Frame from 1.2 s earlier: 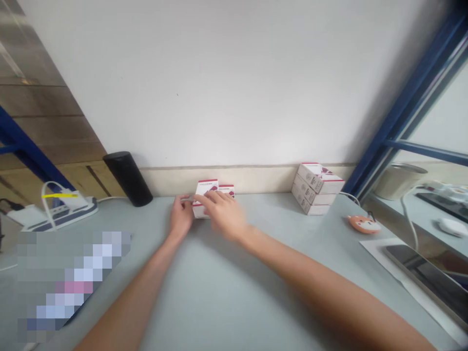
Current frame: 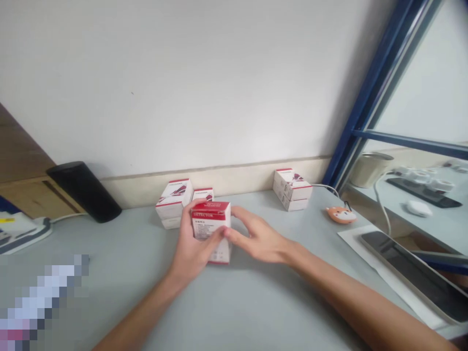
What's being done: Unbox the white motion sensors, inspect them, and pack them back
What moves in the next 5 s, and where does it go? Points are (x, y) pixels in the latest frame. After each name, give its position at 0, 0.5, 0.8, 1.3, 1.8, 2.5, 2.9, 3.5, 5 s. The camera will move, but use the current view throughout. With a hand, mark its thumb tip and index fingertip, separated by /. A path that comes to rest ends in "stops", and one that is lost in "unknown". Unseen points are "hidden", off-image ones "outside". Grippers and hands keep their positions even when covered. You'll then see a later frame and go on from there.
white and red sensor box: (211, 231) (242, 246) (236, 249) (220, 233) (224, 227) (224, 225) (220, 220) (226, 226) (239, 179)
white mounting bracket: hidden hidden hidden (230, 231) (250, 191) (256, 205) (258, 210) stops
left hand: (224, 225)/(207, 201) (233, 253)/(252, 242) (233, 252)/(240, 245) (229, 242)/(210, 230) (227, 239)/(209, 225) (220, 231)/(221, 226) (219, 227)/(216, 217) (221, 233)/(223, 224) (235, 189)/(243, 177)
right hand: (222, 235)/(216, 217) (238, 204)/(249, 220) (241, 207)/(238, 201) (239, 219)/(234, 219) (256, 192)/(256, 192) (240, 230)/(234, 226) (258, 197)/(251, 198) (246, 205)/(241, 205) unknown

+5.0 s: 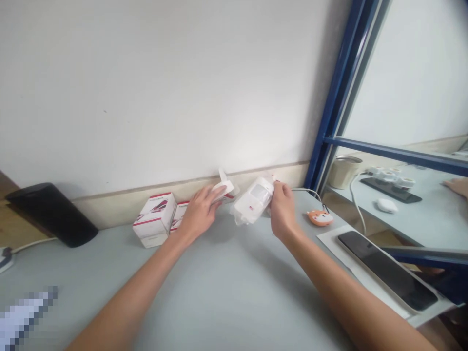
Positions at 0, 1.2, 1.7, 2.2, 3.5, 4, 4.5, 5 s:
white and red sensor box: (222, 191) (227, 205) stops
white motion sensor: hidden (221, 242) (202, 243) (207, 242) (226, 257) (230, 261) (224, 259) (222, 262)
clear plastic bag: hidden (222, 221) (224, 201) (208, 238) stops
left hand: (218, 202)/(225, 188) (212, 235)/(225, 238) (203, 232)/(212, 227) (196, 236)/(215, 226) (218, 238)/(238, 243) (224, 255)/(235, 236) (215, 249)/(232, 241) (213, 249)/(230, 253)

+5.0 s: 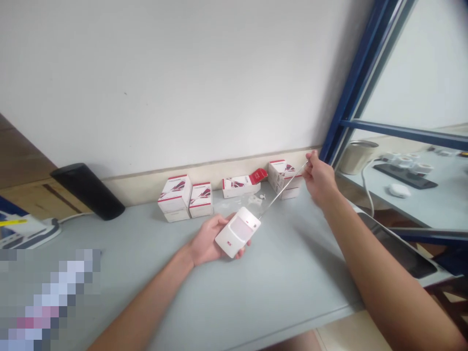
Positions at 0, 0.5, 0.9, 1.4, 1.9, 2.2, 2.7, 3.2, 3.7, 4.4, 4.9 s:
white motion sensor: (238, 233) (236, 235) (236, 234) (227, 227) (202, 206) (198, 211) (197, 222) (195, 225) (202, 214) (207, 217) (221, 220)
clear plastic bag: (234, 205) (234, 205) (234, 205) (234, 205) (234, 205) (234, 205) (226, 214) (226, 214) (226, 202) (224, 191) (224, 185)
left hand: (230, 222)/(244, 226) (229, 226)/(243, 220) (229, 224)/(241, 217) (220, 219)/(233, 217) (195, 200)/(211, 190) (191, 202)/(208, 193) (195, 207)/(207, 205) (196, 210)/(209, 213) (198, 205)/(213, 205) (203, 207)/(213, 195) (216, 214)/(219, 205)
right hand: (312, 144)/(306, 157) (307, 146)/(305, 159) (302, 148)/(303, 163) (249, 185)/(260, 198) (238, 212)/(235, 206) (243, 208)/(239, 205) (241, 211)/(236, 211) (237, 214)/(229, 220) (239, 207)/(229, 209) (239, 207)/(227, 211) (234, 197)/(226, 211)

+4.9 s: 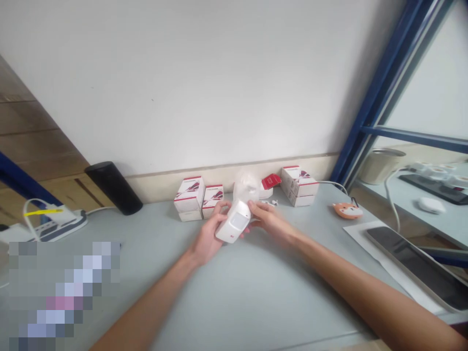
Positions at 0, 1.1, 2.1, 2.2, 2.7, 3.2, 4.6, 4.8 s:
white motion sensor: (234, 222) (242, 211) (237, 215) (231, 209) (231, 205) (234, 206) (238, 198) (235, 204)
clear plastic bag: (246, 188) (242, 199) (233, 211) (226, 207) (226, 207) (231, 207) (252, 194) (254, 198)
left hand: (230, 216)/(232, 207) (243, 223)/(238, 205) (241, 217)/(237, 209) (232, 208)/(231, 202) (222, 202)/(222, 196) (232, 210)/(224, 196) (229, 204)/(233, 212) (225, 193)/(233, 208)
right hand: (249, 200)/(239, 214) (246, 218)/(241, 210) (244, 232)/(246, 228) (245, 225)/(251, 228) (248, 204)/(247, 203) (255, 195)/(253, 201) (259, 194)/(261, 204) (249, 206)/(254, 205)

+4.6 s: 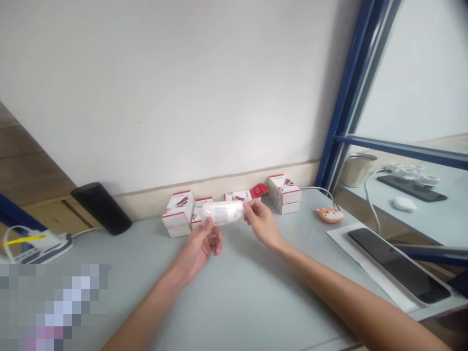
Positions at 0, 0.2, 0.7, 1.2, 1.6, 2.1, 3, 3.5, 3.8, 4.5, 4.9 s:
white and red sensor box: (241, 197) (241, 197) (236, 200) (237, 197) (231, 225) (233, 229) (223, 231) (231, 233) (231, 237) (224, 229) (224, 233)
white motion sensor: (223, 213) (220, 218) (256, 193) (293, 174) (250, 203) (237, 205) hidden hidden hidden hidden hidden
clear plastic bag: (223, 213) (221, 217) (256, 192) (293, 174) (250, 202) (237, 204) hidden hidden hidden hidden hidden
white mounting bracket: (254, 215) (254, 215) (254, 215) (254, 215) hidden hidden hidden hidden hidden (240, 199) (211, 220)
left hand: (213, 219)/(219, 226) (210, 209)/(219, 222) (240, 190)/(242, 195) (232, 200)/(236, 197) (221, 231)/(227, 224) (217, 228)/(225, 223) (214, 233)/(218, 215) (221, 242)/(210, 235) (218, 236)/(208, 229) (209, 228)/(210, 230) (209, 233)/(200, 217)
right hand: (243, 207)/(245, 217) (232, 220)/(238, 219) (246, 204)/(258, 174) (277, 177)/(302, 160) (241, 216)/(246, 185) (228, 231)/(230, 198) (236, 228)/(225, 212) (227, 239)/(214, 227) (241, 223)/(228, 212) (243, 208)/(243, 202) (220, 214)/(211, 220)

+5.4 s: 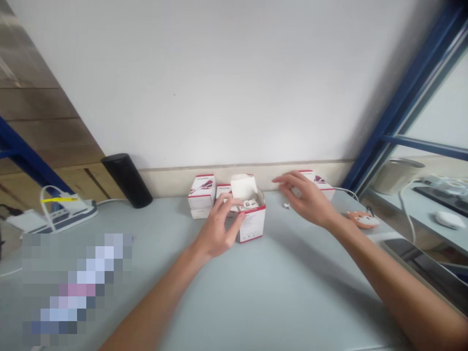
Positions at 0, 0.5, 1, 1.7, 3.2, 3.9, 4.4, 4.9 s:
white and red sensor box: (251, 218) (252, 217) (258, 215) (264, 217) (260, 221) (250, 211) (223, 190) (225, 189)
white mounting bracket: (250, 204) (248, 203) (259, 208) (266, 215) hidden hidden hidden hidden
small white mounting piece: (286, 206) (289, 208) (280, 193) hidden hidden hidden hidden hidden
left hand: (240, 215)/(244, 209) (249, 215)/(241, 195) (257, 224)/(262, 209) (262, 231)/(273, 223) (255, 224)/(257, 202) (242, 208)/(234, 198) (194, 191)/(193, 187) (197, 190)/(195, 185)
right hand: (282, 189)/(272, 185) (292, 209)/(286, 206) (286, 195)/(281, 194) (282, 216)/(275, 198) (270, 208)/(265, 204) (257, 235)/(259, 195) (224, 207)/(218, 194) (249, 195)/(244, 181)

